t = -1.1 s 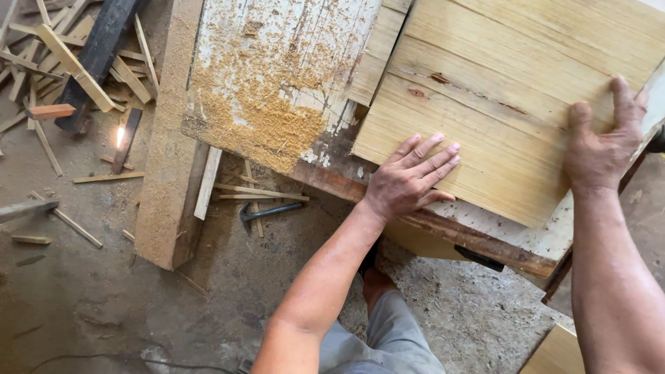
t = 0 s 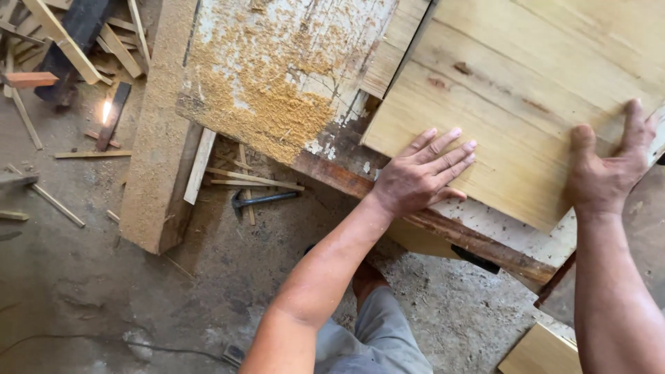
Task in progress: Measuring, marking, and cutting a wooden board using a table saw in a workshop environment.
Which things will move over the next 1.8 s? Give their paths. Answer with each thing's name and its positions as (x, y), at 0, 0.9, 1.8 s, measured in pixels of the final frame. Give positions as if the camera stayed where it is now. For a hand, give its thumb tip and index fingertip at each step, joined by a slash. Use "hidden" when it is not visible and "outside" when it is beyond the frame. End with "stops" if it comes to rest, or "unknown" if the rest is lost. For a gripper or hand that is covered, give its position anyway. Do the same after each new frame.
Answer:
square wooden board: (530, 96) (554, 47) (493, 222)
left hand: (466, 195)/(473, 153) (498, 153)/(501, 109) (416, 20)/(386, 25)
right hand: (576, 131)/(628, 104) (614, 87)/(660, 68) (531, 268)/(531, 265)

